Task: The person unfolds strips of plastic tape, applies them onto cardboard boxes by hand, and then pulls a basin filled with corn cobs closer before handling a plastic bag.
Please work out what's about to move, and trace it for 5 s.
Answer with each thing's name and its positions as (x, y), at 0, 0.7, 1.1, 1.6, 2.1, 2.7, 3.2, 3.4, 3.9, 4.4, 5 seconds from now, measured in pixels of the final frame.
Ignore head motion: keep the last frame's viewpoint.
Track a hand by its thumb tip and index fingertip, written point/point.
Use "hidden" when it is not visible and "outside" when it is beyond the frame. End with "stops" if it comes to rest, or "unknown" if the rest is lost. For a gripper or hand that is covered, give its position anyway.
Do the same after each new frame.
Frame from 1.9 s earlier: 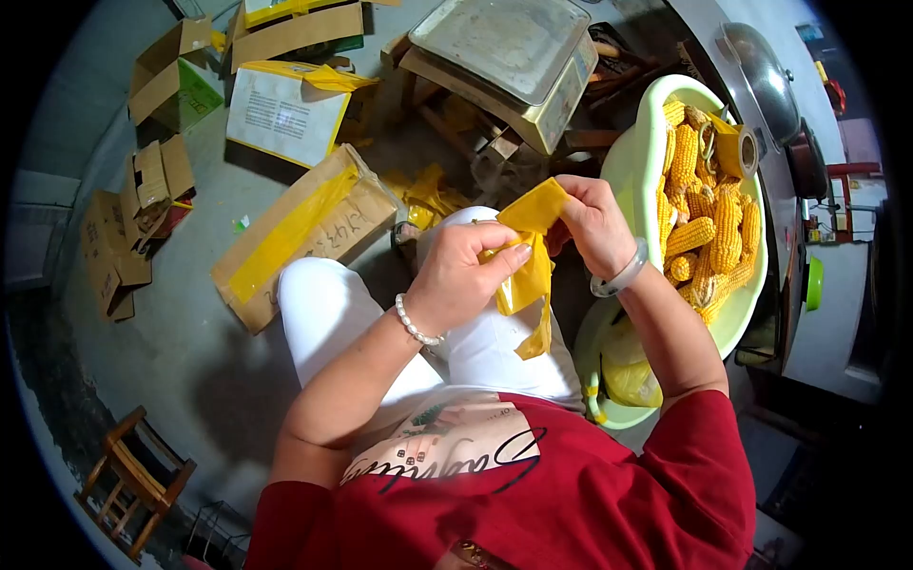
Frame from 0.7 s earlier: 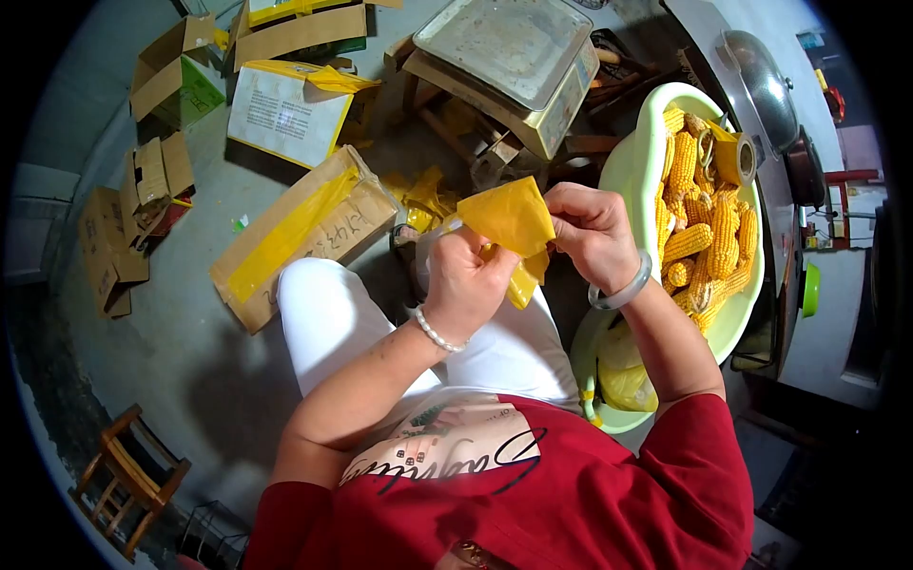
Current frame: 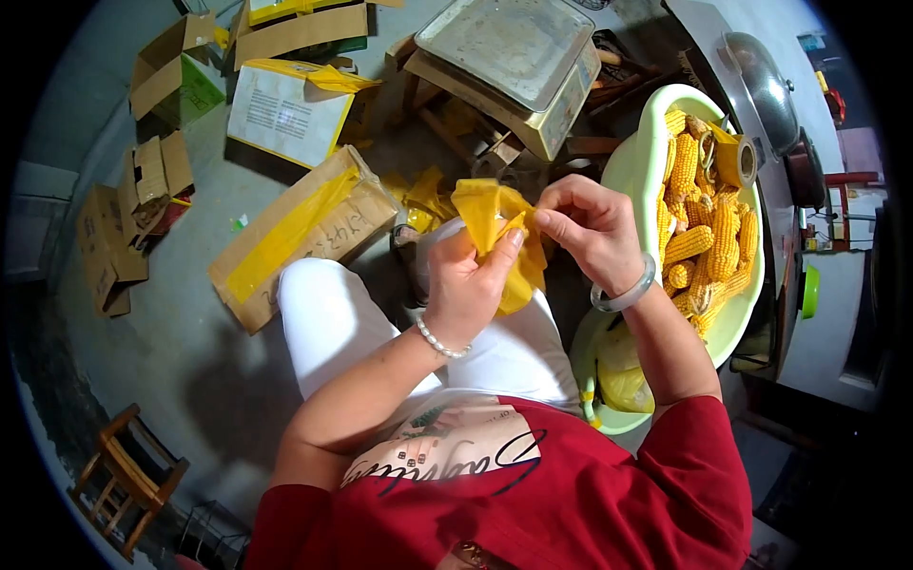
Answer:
yellow tape strip: (502, 239) (513, 243) (523, 255) (510, 293) (439, 287) (505, 305) (491, 306) (476, 307) (493, 324) (487, 320) (511, 295)
yellow tape strip: hidden hidden hidden (551, 236) (698, 136) (688, 195) (666, 208) (667, 209) (670, 197) stops
yellow tape strip: hidden hidden hidden hidden hidden hidden hidden hidden (498, 242) (531, 272) (565, 195)
left hand: (518, 235)/(517, 232) (504, 236)/(507, 244) (512, 248)/(515, 256) (500, 300)/(499, 306) (422, 287)/(431, 283) (497, 293)/(494, 289) (472, 317)/(477, 302) (450, 319)/(457, 302) (460, 348)/(459, 341) (446, 351)/(440, 346) (404, 339)/(411, 334)
right hand: (536, 218)/(541, 208) (545, 179)/(544, 169) (561, 174)/(563, 173) (577, 176)/(578, 173) (731, 147)/(725, 148) (715, 201)/(713, 187) (672, 217)/(672, 202) (676, 197)/(679, 187) (542, 208)/(510, 190) (516, 252)/(504, 246) (596, 136)/(593, 124)

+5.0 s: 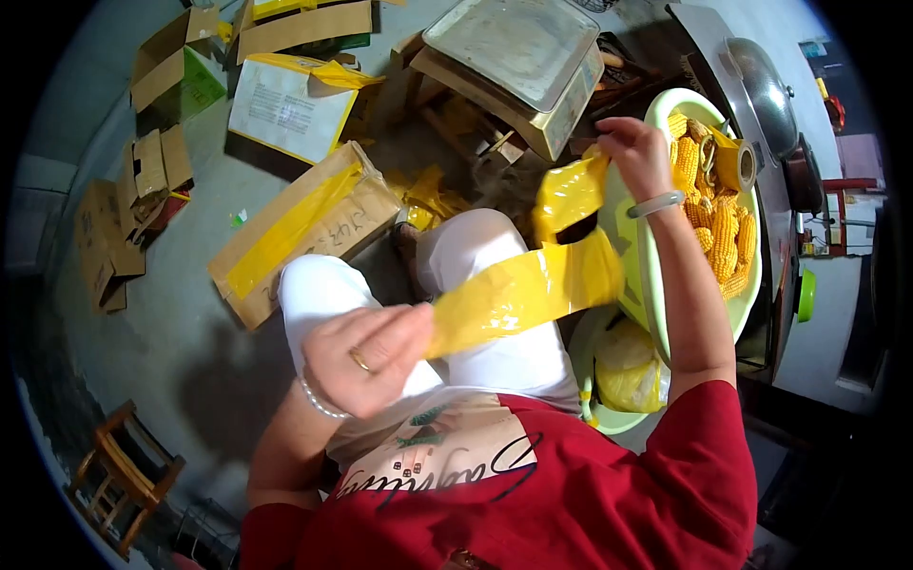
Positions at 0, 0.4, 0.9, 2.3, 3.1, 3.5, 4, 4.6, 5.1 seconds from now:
yellow tape strip: (521, 292) (421, 238) (385, 267) (372, 288) (348, 276) (305, 232) (255, 195) (266, 212) (278, 224)
yellow tape strip: (571, 195) (633, 172) (667, 192) stops
left hand: (413, 335)/(421, 330) (372, 272)/(371, 272) (363, 261)/(373, 261) (324, 305)/(326, 297) (299, 318)/(285, 320) (244, 296)/(246, 294) (205, 258)/(206, 251) (220, 266)/(220, 257) (229, 273)/(222, 266)
right hand: (601, 137)/(598, 126) (688, 139)/(684, 138) (688, 215)/(689, 208) (459, 259)/(456, 249) (433, 223)/(436, 217) (392, 163)/(396, 164) (324, 126)/(315, 130) (333, 146)/(327, 148) (338, 169)/(342, 161)

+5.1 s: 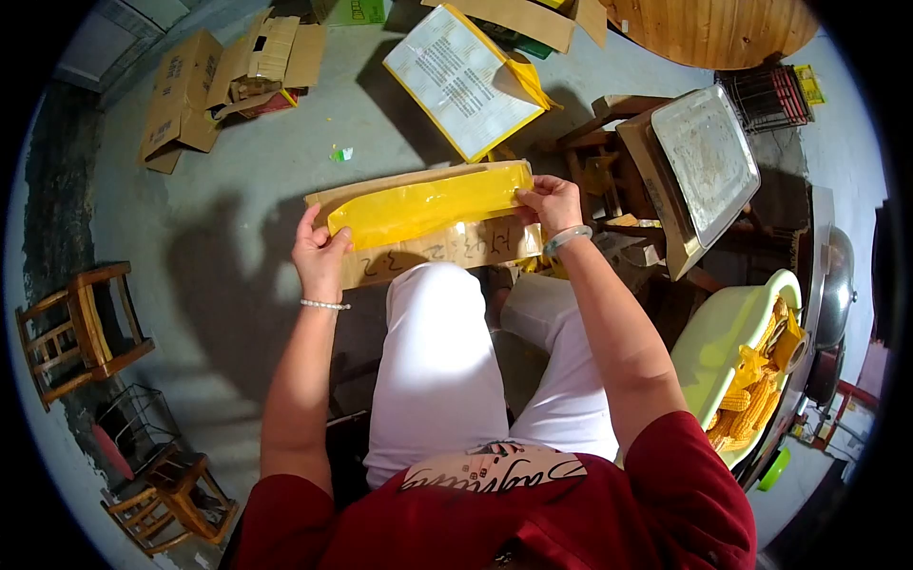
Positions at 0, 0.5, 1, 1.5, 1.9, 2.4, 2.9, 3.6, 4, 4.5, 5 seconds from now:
yellow tape strip: (428, 208) (442, 219) (442, 222) (444, 220) (451, 220) (457, 218) (456, 217) (457, 215) (453, 217) (455, 216) (460, 215)
left hand: (342, 227)/(336, 215) (364, 234)/(365, 234) (366, 237)/(366, 238) (371, 235)/(367, 238) stops
right hand: (518, 190)/(522, 183) (533, 208)/(532, 208) (531, 208)/(531, 210) (536, 207)/(533, 210) (541, 207)/(534, 207) (542, 204)/(538, 207) (538, 202)/(541, 207) (542, 216)/(540, 197) (551, 203)/(542, 199) (540, 207)/(538, 203) (585, 184)/(552, 198)

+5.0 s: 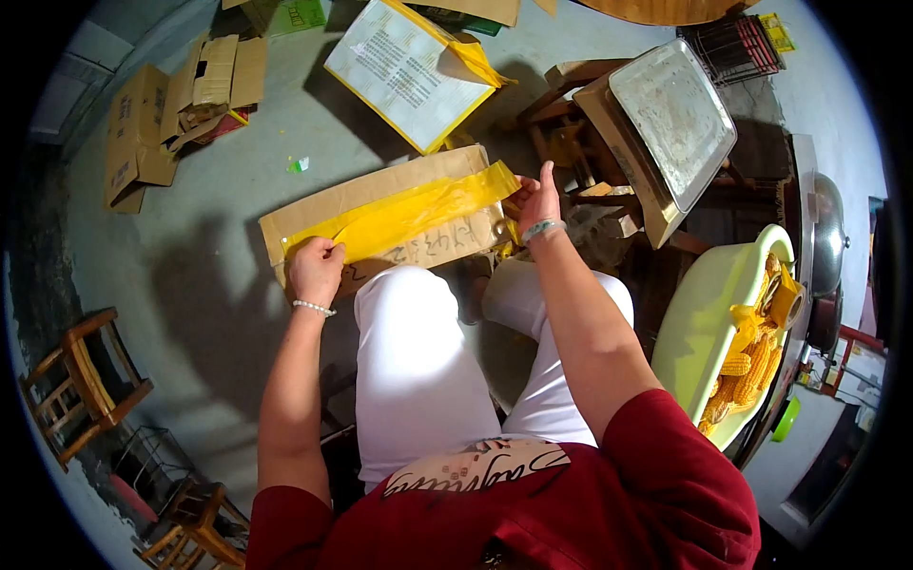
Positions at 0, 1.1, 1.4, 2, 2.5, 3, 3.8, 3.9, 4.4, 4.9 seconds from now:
yellow tape strip: (417, 212) (413, 218) (413, 218) (409, 219) (404, 218) (397, 222) (390, 227) (388, 228) (385, 227) (405, 220)
left hand: (335, 245)/(332, 252) (343, 243)/(340, 251) (346, 239)/(339, 250) (349, 237)/(336, 250) (362, 247)/(368, 235) (351, 264)/(358, 239) (347, 273)/(348, 247) (347, 272)/(347, 247) (362, 281)/(372, 259) (369, 249)/(374, 222)
right hand: (546, 160)/(513, 180) (500, 180)/(501, 189) (502, 173)/(501, 186) (493, 175)/(494, 187) (498, 185)/(502, 185) (487, 202)/(494, 192) (453, 258)/(431, 230) (438, 260)/(415, 234) (449, 264)/(427, 241) (454, 239)/(447, 210)

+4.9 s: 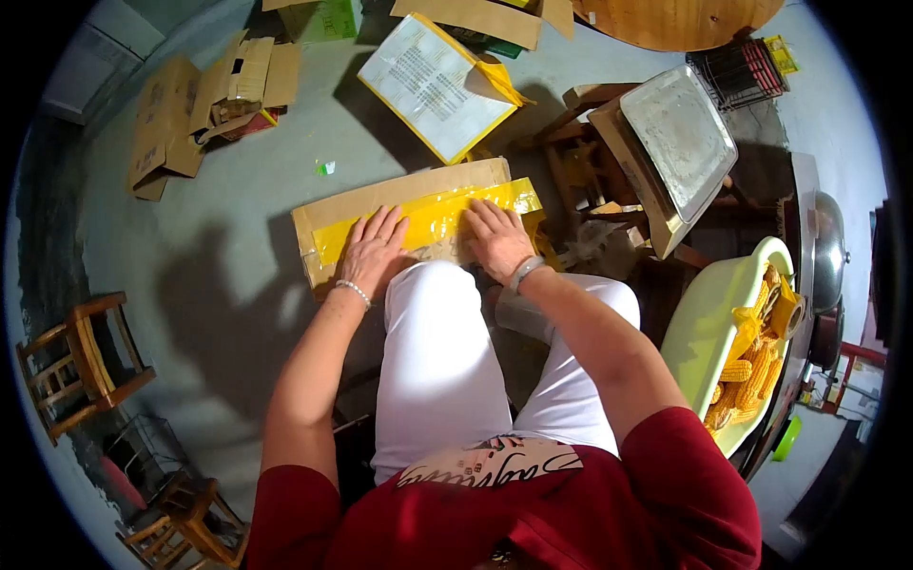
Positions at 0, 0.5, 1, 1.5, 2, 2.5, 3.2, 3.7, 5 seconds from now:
yellow tape strip: (431, 221) (421, 225) (421, 222) (420, 221) (418, 220) (420, 220) (413, 219) stops
left hand: (397, 245)/(404, 219) (388, 249)/(399, 223) (388, 249)/(399, 223) (380, 256)/(386, 230) (383, 252)/(394, 227) (383, 258)/(397, 233) (387, 263)/(401, 241) (379, 270)/(386, 248) (386, 286)/(389, 270)
right hand: (477, 240)/(472, 212) (501, 212)/(515, 198) (497, 224)/(515, 203) (487, 228)/(506, 206) (485, 218)/(516, 184) (506, 216)/(533, 184) (575, 261)/(570, 239) (756, 309)/(760, 287) (780, 314)/(789, 311)

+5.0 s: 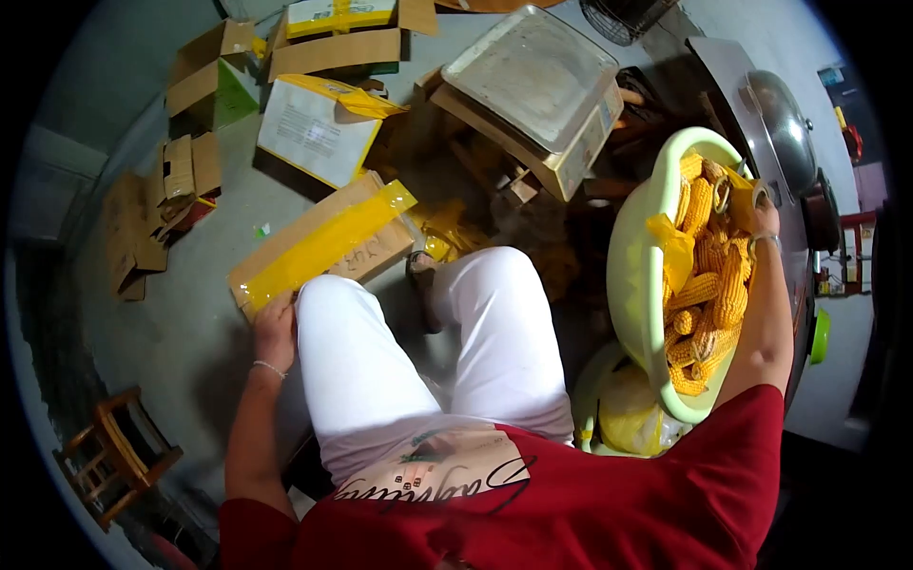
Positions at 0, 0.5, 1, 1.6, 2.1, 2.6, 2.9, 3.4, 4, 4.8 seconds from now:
yellow tape strip: (676, 256) (676, 256) (676, 256) (678, 257) (514, 256) (369, 292) (358, 296) (315, 314) (351, 288) (338, 350)
yellow tape strip: (669, 239) (669, 239) (669, 239) (675, 243) (508, 227) (372, 263) (361, 265) (319, 280) (358, 246) (363, 269)
left hand: (292, 310)/(294, 297) (293, 311)/(293, 296) (288, 318)/(291, 303) (284, 315)/(286, 302) (400, 283)/(392, 242) (366, 285)/(368, 276) (355, 291)/(351, 293) (305, 308)/(301, 311) (342, 311)/(332, 310) (343, 298)/(330, 308)
right hand: (748, 209)/(758, 202) (750, 180)/(753, 174) (714, 125)/(707, 116) (684, 247)/(688, 236) (513, 217)/(509, 194) (372, 260)/(358, 219) (355, 233)/(354, 237) (462, 125)/(446, 139) (361, 197)/(356, 201) (340, 214)/(321, 154)

